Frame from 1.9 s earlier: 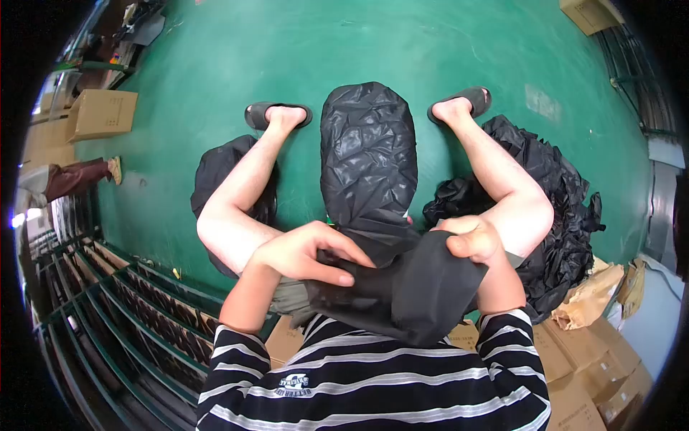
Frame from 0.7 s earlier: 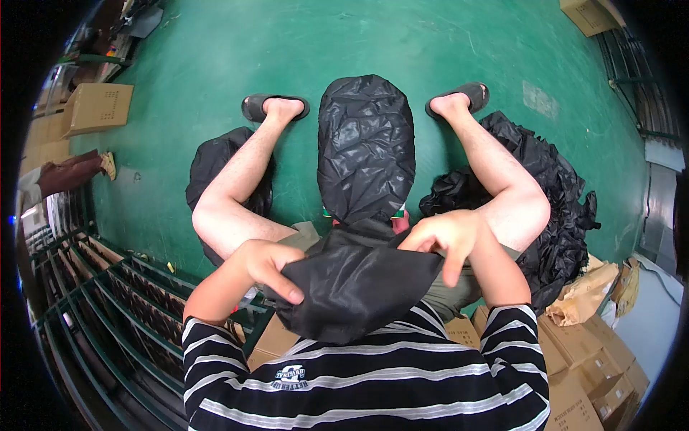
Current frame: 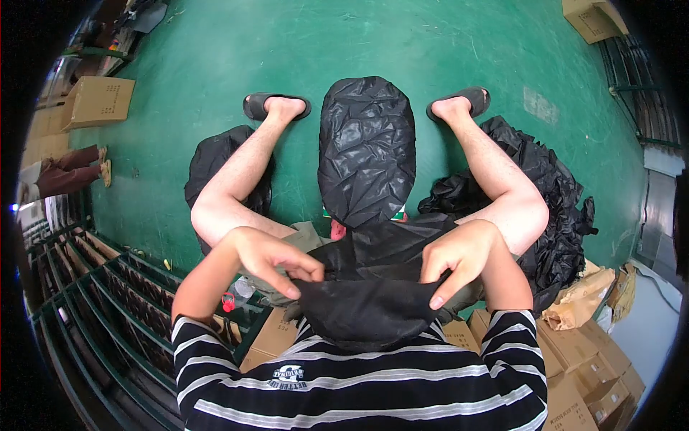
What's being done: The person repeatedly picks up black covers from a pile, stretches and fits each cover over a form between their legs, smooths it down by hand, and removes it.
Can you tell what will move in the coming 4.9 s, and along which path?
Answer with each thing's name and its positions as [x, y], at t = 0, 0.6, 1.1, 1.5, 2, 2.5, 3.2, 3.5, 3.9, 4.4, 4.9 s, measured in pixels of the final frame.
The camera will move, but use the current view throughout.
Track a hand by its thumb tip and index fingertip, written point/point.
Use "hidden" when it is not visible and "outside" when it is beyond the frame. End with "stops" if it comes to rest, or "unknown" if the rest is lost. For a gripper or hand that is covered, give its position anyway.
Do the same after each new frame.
black fabric cover: [368, 293] [365, 284] [356, 159] [365, 147] [364, 145] [367, 154] [367, 156] [367, 156] [367, 156] [366, 154] [366, 149]
left hand: [299, 301]/[314, 297] [272, 275]/[270, 276] [287, 100]/[303, 95] [331, 117]/[313, 109] [321, 157]/[318, 160] [318, 180]/[320, 182] [319, 189]/[315, 187] [320, 189]/[317, 186] [343, 210]/[354, 202] [360, 215]/[365, 188] [367, 215]/[370, 169]
right hand: [434, 306]/[439, 297] [455, 270]/[444, 278] [432, 116]/[409, 114] [405, 116]/[415, 107] [413, 158]/[424, 138] [415, 182]/[417, 164] [403, 203]/[422, 182] [402, 204]/[417, 189] [402, 204]/[405, 176] [384, 228]/[380, 219] [384, 132]/[404, 111]

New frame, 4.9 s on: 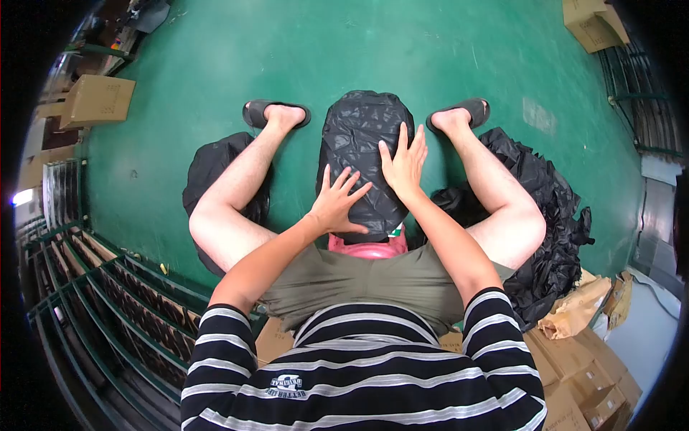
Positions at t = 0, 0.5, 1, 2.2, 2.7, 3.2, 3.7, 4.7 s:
black fabric cover: hidden hidden hidden hidden [494, 221] [546, 244] [564, 57] [395, 17]
left hand: [365, 228]/[369, 182] [358, 133]/[341, 106] [359, 136]/[339, 107] [367, 180]/[384, 157] [370, 180]/[386, 157] [368, 184]/[383, 159] [424, 77]/[397, 27] [381, 42]/outside
right hand: [384, 145]/[404, 124] [393, 124]/[403, 108] [392, 125]/[406, 107] [480, 218]/[482, 217] [501, 211]/[498, 214] [582, 222]/[574, 231] [637, 70]/[609, 48] outside

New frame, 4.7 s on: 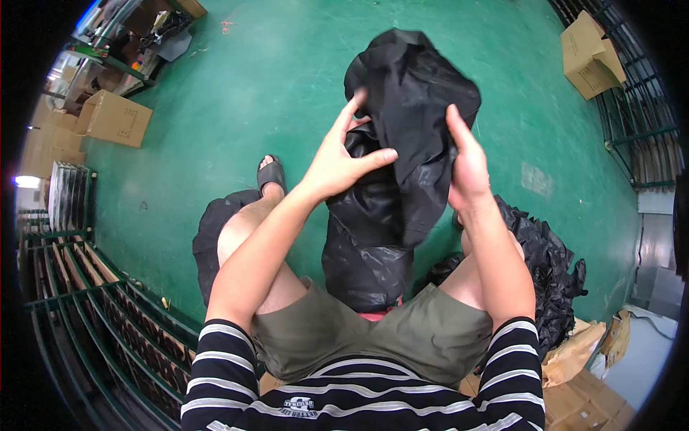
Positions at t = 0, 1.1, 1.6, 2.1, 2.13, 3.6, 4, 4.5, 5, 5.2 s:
black fabric cover: [407, 129] [384, 231] [419, 159] [418, 180] [400, 179] [410, 230] [384, 192] [381, 199] [366, 186] [354, 175]
left hand: [393, 157]/[365, 96] [374, 158]/[380, 164] [385, 150]/[369, 112] [322, 126]/[354, 129] [309, 124]/[343, 128] [324, 215]/[363, 202] [287, 166]/[321, 154] [272, 187]/[319, 164] [281, 132]/[317, 132] [283, 125]/[319, 126]
right hand: [454, 107]/[416, 102] [391, 216]/[384, 146] [476, 118]/[440, 109] [502, 115]/[480, 109] [503, 113]/[482, 108] [493, 222]/[456, 201] [461, 186]/[442, 183] [468, 162]/[452, 166] [437, 178]/[431, 180] [428, 153]/[422, 164]

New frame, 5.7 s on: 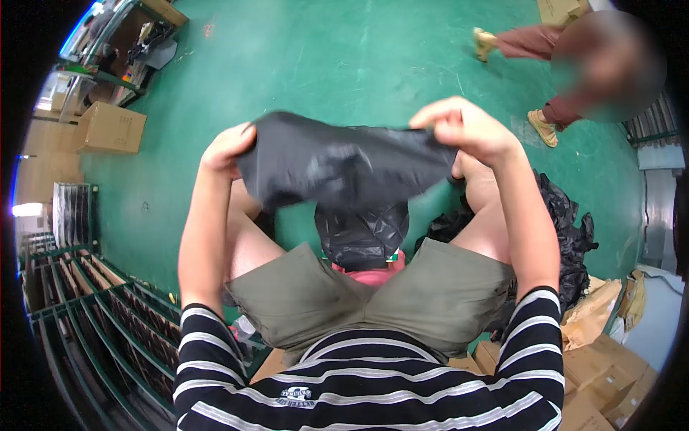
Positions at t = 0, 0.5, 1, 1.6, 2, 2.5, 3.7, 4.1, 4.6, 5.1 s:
black fabric cover: [344, 164] [351, 216] [360, 176] [360, 192] [363, 197] stops
left hand: [242, 132]/[278, 132] [309, 170]/[316, 179] [328, 124]/[337, 131] [308, 167]/[315, 180] [315, 191]/[318, 207] [316, 199]/[319, 215] [346, 269]/[370, 243] [359, 260]/[364, 243] [344, 181]/[326, 166] [340, 182]/[325, 172]
right hand: [429, 135]/[421, 136] [396, 177]/[403, 188] [397, 127]/[395, 133] [409, 164]/[406, 173] [410, 187]/[413, 198] [413, 193]/[411, 205] [379, 265]/[366, 226] [376, 261]/[365, 224] [373, 203]/[394, 181] [376, 207]/[403, 188]

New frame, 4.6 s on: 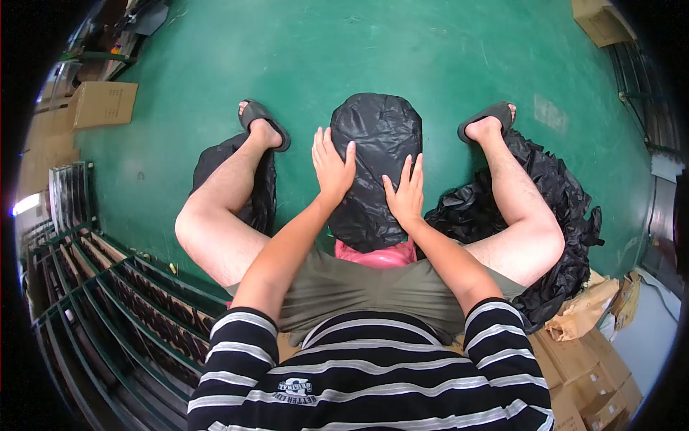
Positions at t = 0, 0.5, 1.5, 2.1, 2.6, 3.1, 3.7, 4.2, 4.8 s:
black fabric cover: hidden hidden hidden hidden hidden [533, 227] [640, 103] [354, 4] [356, 63]
left hand: [356, 153]/[336, 136] [350, 152]/[333, 140] [343, 108]/[337, 107] [345, 119]/[317, 105] [370, 173]/[367, 162] [372, 179]/[369, 163] [416, 105]/[413, 68] [336, 25]/[313, 1] [355, 35]/[344, 9]
right hand: [386, 178]/[411, 156] [390, 182]/[419, 163] [412, 117]/[419, 113] [471, 83]/[476, 87] [516, 239]/[512, 241] [529, 232]/[537, 227] [633, 112]/[629, 113] outside [386, 25]/[377, 9]

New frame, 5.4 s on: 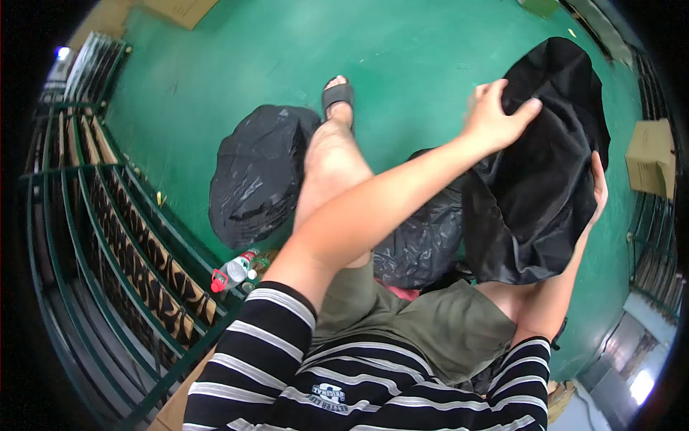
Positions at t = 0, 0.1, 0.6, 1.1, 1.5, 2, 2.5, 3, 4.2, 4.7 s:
black fabric cover: [536, 162] [556, 162] [573, 130] [534, 162] [524, 168] [548, 187] [526, 234] [518, 205] [539, 254] [523, 251]
left hand: [535, 108]/[498, 83] [535, 117]/[493, 94] [494, 95]/[510, 102] [546, 124]/[544, 142] [545, 120]/[547, 131] [518, 121]/[526, 132] [482, 123]/[522, 162] [494, 106]/[540, 141] [534, 176]/[565, 224] [516, 193]/[534, 213]
right hand: [590, 161]/[578, 142] [598, 161]/[583, 140] [621, 168]/[610, 150] [563, 172]/[602, 141] [551, 163]/[551, 141] [591, 189]/[581, 190] [586, 203]/[576, 203] [585, 184]/[564, 186] [593, 216]/[580, 222] [578, 215]/[564, 219]

